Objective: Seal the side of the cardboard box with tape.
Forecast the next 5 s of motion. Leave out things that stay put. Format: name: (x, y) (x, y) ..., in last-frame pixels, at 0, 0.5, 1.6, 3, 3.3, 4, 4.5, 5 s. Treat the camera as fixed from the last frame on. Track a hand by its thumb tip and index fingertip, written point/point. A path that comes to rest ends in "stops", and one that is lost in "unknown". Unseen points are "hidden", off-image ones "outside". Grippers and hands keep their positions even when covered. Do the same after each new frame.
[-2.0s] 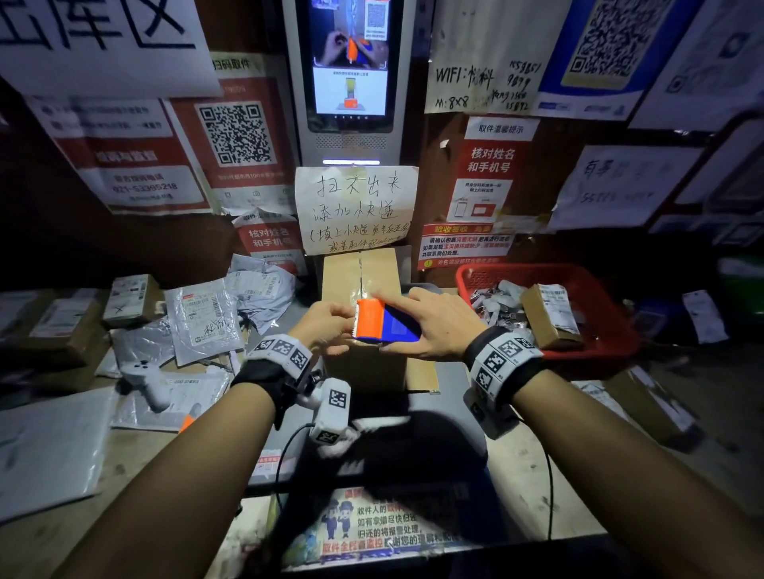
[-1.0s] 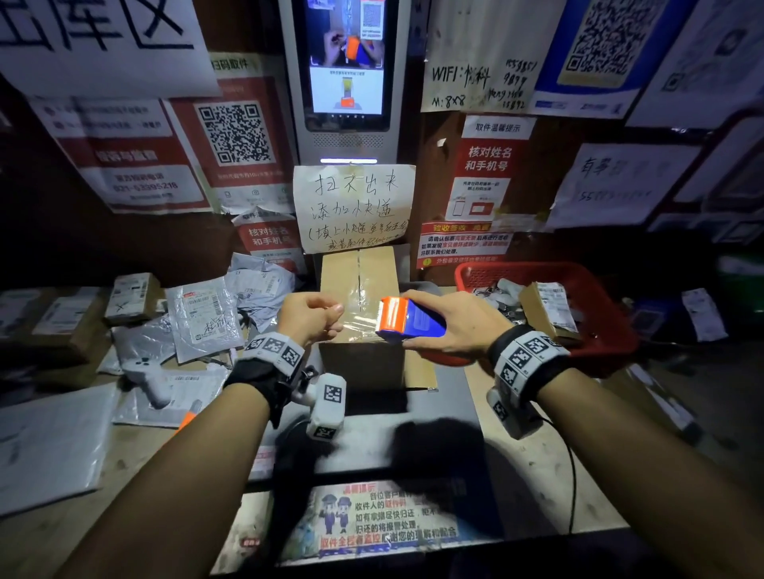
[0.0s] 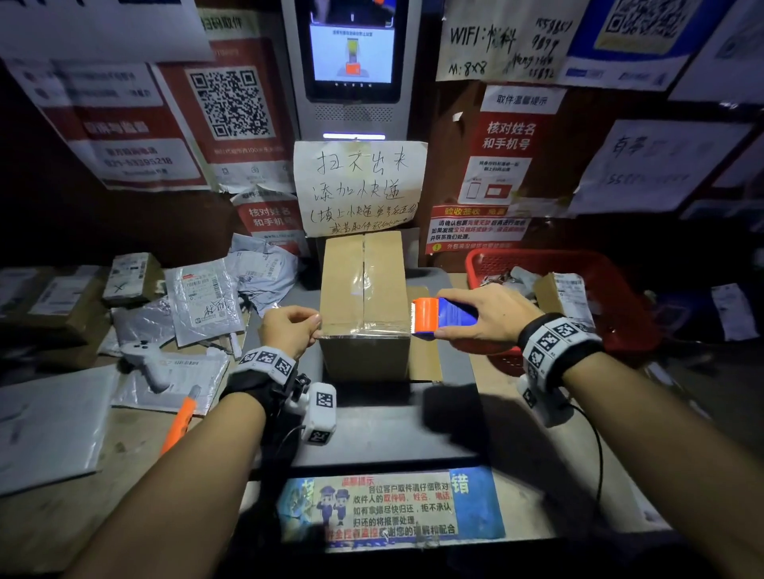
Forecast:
orange and blue tape dispenser: (445, 315) (447, 324) (452, 327) (448, 330) (457, 333) (441, 308) (439, 323) (442, 325)
left hand: (315, 319)/(319, 319) (309, 321)/(314, 322) (306, 331)/(298, 323) (393, 334)/(401, 305) (390, 338)/(396, 310) (340, 339)/(352, 323) (368, 346)/(366, 334) (349, 347)/(371, 305)
right hand: (439, 328)/(438, 294) (441, 335)/(440, 303) (442, 338)/(442, 304) (448, 345)/(472, 328) (463, 320)/(478, 312) (417, 316)/(428, 325) (384, 322)/(402, 330) (415, 343)/(411, 331)

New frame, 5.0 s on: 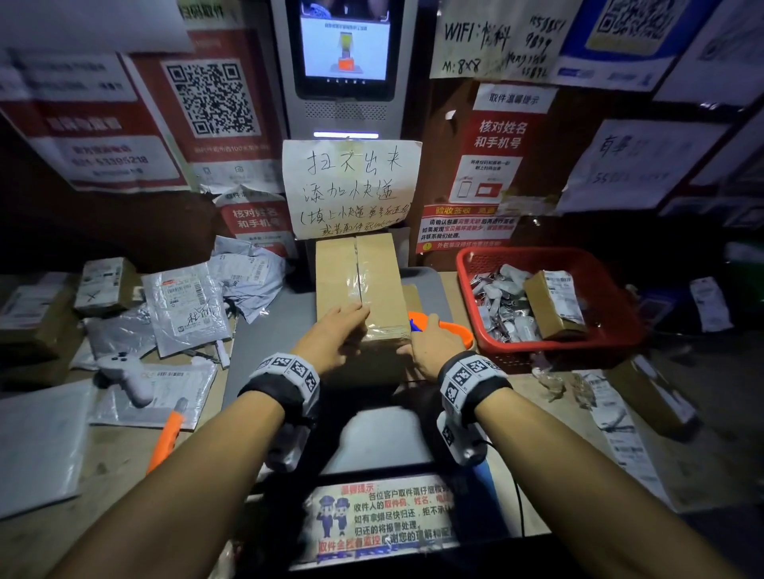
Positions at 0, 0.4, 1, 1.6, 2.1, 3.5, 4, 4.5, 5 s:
brown cardboard box: (362, 304) (356, 309) (364, 308) (366, 309) (369, 314) (362, 345) (357, 330) (387, 330) (364, 329)
orange and blue tape dispenser: (439, 327) (428, 325) (445, 329) (444, 329) (420, 352) (462, 289) (455, 294) (460, 314) (465, 335)
left hand: (345, 353)/(367, 310) (309, 302)/(299, 288) (339, 321)/(312, 303) (325, 320)/(315, 303) (392, 343)/(372, 326) (364, 334)/(336, 318) (336, 328)/(331, 309) (357, 328)/(349, 313) (337, 374)/(334, 332)
right hand: (413, 347)/(408, 335) (437, 340)/(437, 350) (398, 328)/(411, 331) (413, 323)/(409, 316) (399, 356)/(437, 355) (452, 314)/(447, 308) (426, 300)/(440, 314) (419, 323)/(444, 333) (392, 319)/(421, 334)

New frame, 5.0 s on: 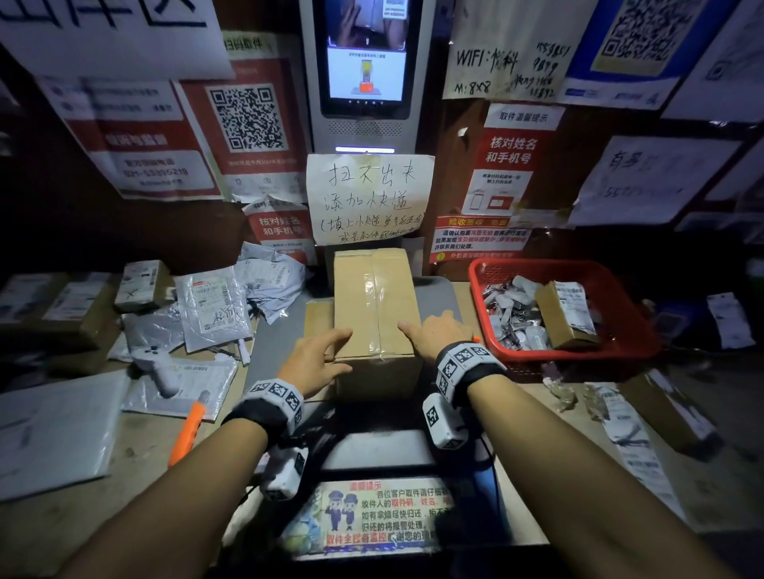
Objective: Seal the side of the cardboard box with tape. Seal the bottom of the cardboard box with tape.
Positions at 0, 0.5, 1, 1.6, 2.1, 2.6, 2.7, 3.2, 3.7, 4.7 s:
orange and blue tape dispenser: (474, 338) hidden hidden hidden hidden (455, 313) (444, 312) (404, 340) (399, 349) (444, 339)
left hand: (350, 371)/(349, 331) (383, 353)/(352, 340) (382, 354)/(350, 344) (367, 369)/(346, 348) (359, 369)/(347, 342) (343, 324)/(337, 332) (351, 319)/(351, 315) (364, 336)/(371, 327) (368, 342)/(371, 338) (319, 340)/(321, 338)
right hand: (403, 320)/(431, 337) (383, 348)/(420, 339) (383, 367)/(424, 344) (381, 362)/(429, 348) (383, 363)/(433, 354) (475, 303)/(487, 311) (454, 301)/(490, 310) (414, 322)/(458, 331) (407, 372)/(391, 315) (450, 362)/(430, 309)

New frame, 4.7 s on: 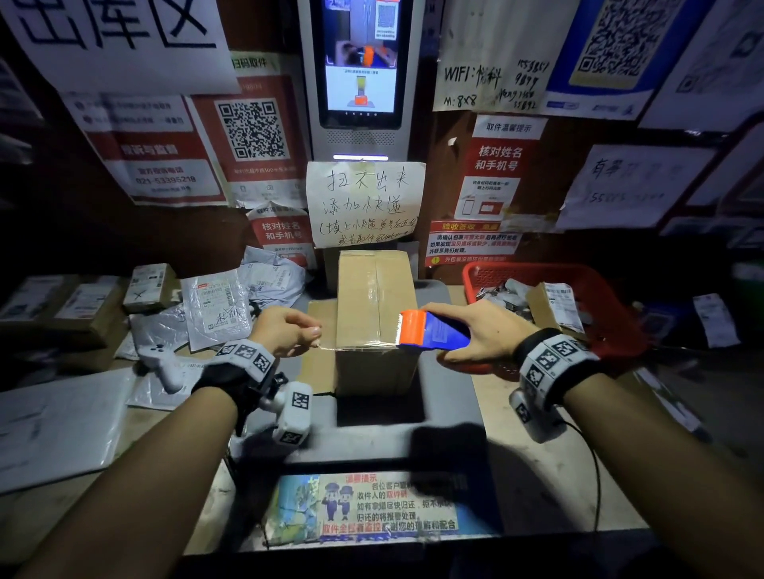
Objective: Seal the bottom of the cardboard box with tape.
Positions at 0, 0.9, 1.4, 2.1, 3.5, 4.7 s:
brown cardboard box: (375, 321) (375, 321) (375, 321) (375, 321) (382, 290) (379, 306)
orange and blue tape dispenser: (433, 331) (457, 338) (449, 340) (450, 339) (449, 345) (433, 320)
left hand: (317, 334)/(319, 332) (326, 342)/(328, 339) (326, 345)/(329, 341) (327, 345)/(318, 333) (414, 345)/(418, 318) (376, 318)/(379, 298)
right hand: (439, 352)/(420, 304) (470, 356)/(447, 320) (458, 357)/(438, 322) (463, 355)/(442, 322) (465, 358)/(446, 325) (427, 332)/(427, 329)

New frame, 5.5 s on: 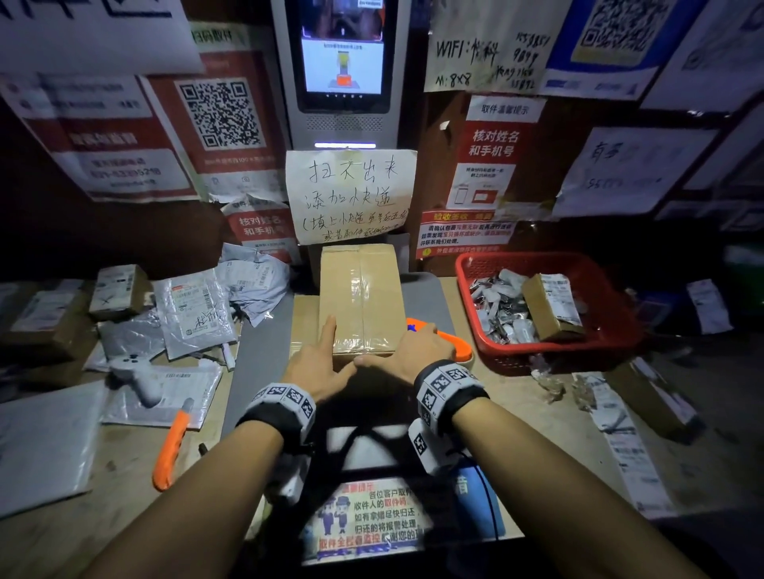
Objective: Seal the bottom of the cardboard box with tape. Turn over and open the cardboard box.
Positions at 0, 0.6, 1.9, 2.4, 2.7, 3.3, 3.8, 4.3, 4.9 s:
orange and blue tape dispenser: (439, 338) (434, 336) (416, 306) (412, 322) (423, 359) (495, 406) (517, 397) (474, 374) (461, 411)
left hand: (356, 361)/(330, 314) (338, 358)/(332, 320) (327, 364)/(332, 329) (324, 367)/(331, 334) (343, 353)/(333, 298) (421, 375)/(427, 364) (411, 407)/(417, 402) (381, 403)/(388, 395) (340, 334)/(335, 331)
right hand: (354, 356)/(413, 350) (414, 354)/(407, 354) (416, 348)/(415, 347) (410, 354)/(422, 351) (421, 366)/(420, 343) (474, 383)/(478, 362) (471, 419)/(465, 412) (433, 404)/(432, 399) (415, 305)/(415, 314)

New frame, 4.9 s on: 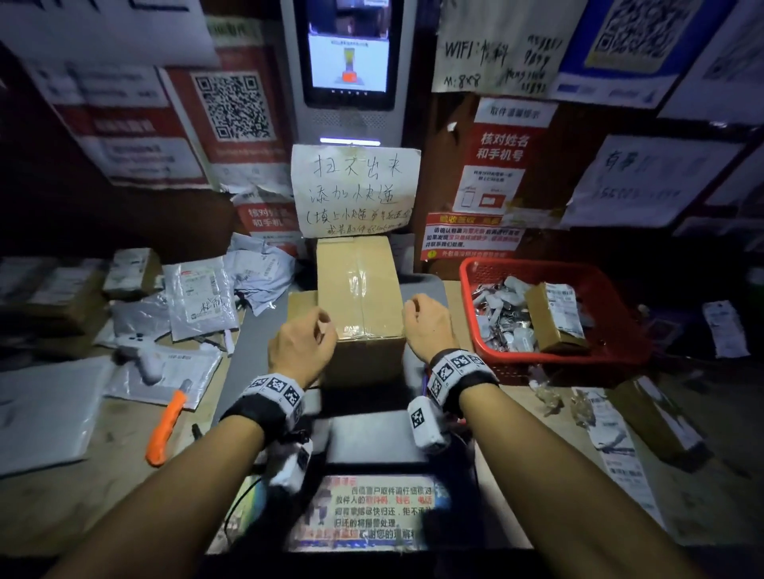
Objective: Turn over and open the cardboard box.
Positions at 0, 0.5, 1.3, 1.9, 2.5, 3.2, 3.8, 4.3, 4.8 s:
brown cardboard box: (359, 306) (338, 329) (338, 330) (329, 337) (313, 366) (334, 325) (326, 335) (321, 343) (315, 337)
orange and blue tape dispenser: (421, 404) (363, 463) (363, 463) (363, 463) (363, 463) (363, 463) (363, 463) (363, 463) hidden
left hand: (331, 327)/(326, 323) (315, 332)/(289, 327) (318, 328)/(307, 316) (293, 348)/(295, 308) (239, 274)/(270, 337) (294, 346)/(292, 296) (280, 390)/(271, 372) (284, 397)/(290, 399) (272, 326)/(249, 338)
right hand: (409, 304)/(409, 312) (360, 326)/(378, 306) (353, 325)/(374, 314) (358, 312)/(384, 300) (374, 265)/(356, 291) (375, 351)/(379, 307) (377, 374)/(381, 322) (380, 397)/(390, 344) (385, 319)/(401, 311)

